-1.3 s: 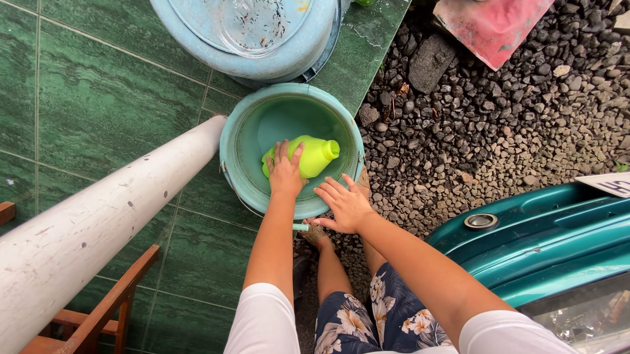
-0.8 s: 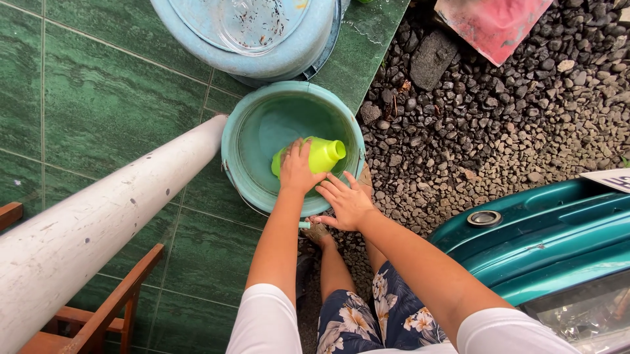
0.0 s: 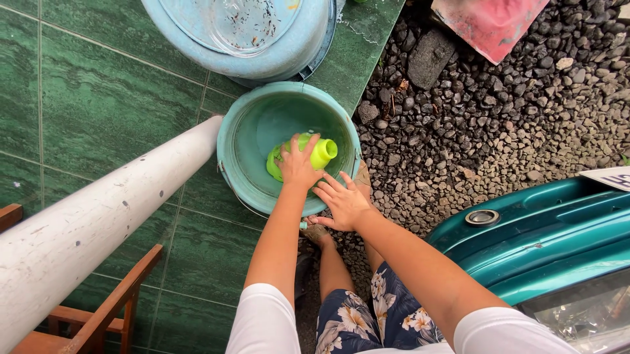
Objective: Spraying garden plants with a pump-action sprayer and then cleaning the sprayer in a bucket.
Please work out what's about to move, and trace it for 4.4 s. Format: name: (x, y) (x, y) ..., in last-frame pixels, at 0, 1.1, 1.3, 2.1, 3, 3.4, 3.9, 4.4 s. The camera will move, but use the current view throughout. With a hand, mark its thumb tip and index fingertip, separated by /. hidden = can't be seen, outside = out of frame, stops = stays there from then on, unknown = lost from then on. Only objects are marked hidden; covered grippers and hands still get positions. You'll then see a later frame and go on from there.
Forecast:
lime green sprayer bottle: (302, 157) (270, 184) (284, 215) (298, 220) (303, 230) (308, 239) (328, 275) outside
left hand: (321, 173)/(313, 137) (284, 204)/(262, 180) (294, 235)/(275, 204) (311, 198)/(285, 161) (323, 203)/(281, 162) (328, 237)/(300, 190) (364, 323)/(329, 282) outside
right hand: (314, 221)/(317, 187) (320, 175)/(322, 161) (329, 169)/(305, 171) (326, 219)/(297, 229) (329, 231)/(296, 242) (335, 229)/(303, 233) (356, 230)/(314, 225) (362, 280)/(319, 293)

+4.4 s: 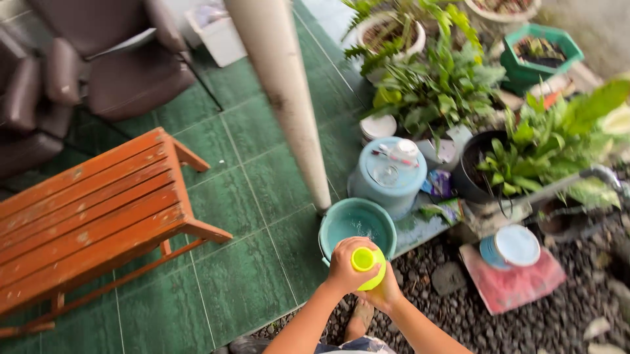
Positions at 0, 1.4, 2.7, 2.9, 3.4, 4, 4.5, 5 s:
lime green sprayer bottle: (367, 268) outside hidden hidden hidden hidden hidden hidden
left hand: (378, 264)/(371, 249) outside unknown
right hand: (383, 257)/(359, 257) outside unknown

